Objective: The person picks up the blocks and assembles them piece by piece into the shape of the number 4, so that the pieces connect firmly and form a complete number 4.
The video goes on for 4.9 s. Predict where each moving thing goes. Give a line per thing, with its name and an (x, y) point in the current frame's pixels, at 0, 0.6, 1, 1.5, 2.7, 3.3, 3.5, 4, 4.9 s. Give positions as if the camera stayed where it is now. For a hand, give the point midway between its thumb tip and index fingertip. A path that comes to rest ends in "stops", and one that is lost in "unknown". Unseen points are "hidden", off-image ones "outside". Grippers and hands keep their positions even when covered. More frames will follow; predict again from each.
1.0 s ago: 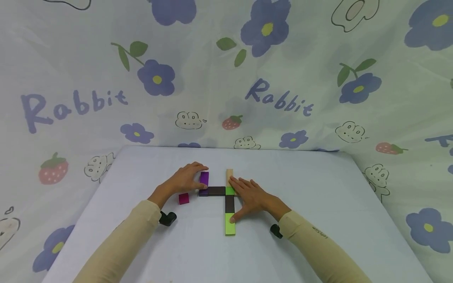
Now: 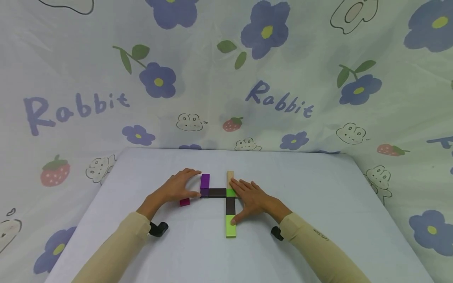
small magenta cube block: (185, 202) (185, 202) (185, 202) (185, 202) (185, 196) (184, 191) (184, 190) (187, 184) (191, 181)
left hand: (192, 185) (185, 193) (183, 197) (181, 200) (179, 199) (177, 194) (177, 192) (181, 186) (186, 183)

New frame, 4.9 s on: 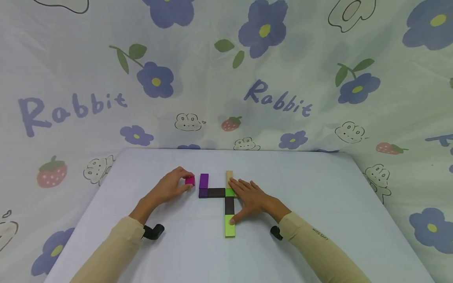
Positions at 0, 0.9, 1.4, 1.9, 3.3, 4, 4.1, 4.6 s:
small magenta cube block: (190, 181) (194, 178) (197, 177) (199, 176) (203, 171) (204, 169) stops
left hand: (184, 183) (189, 179) (191, 177) (194, 177) (197, 172) stops

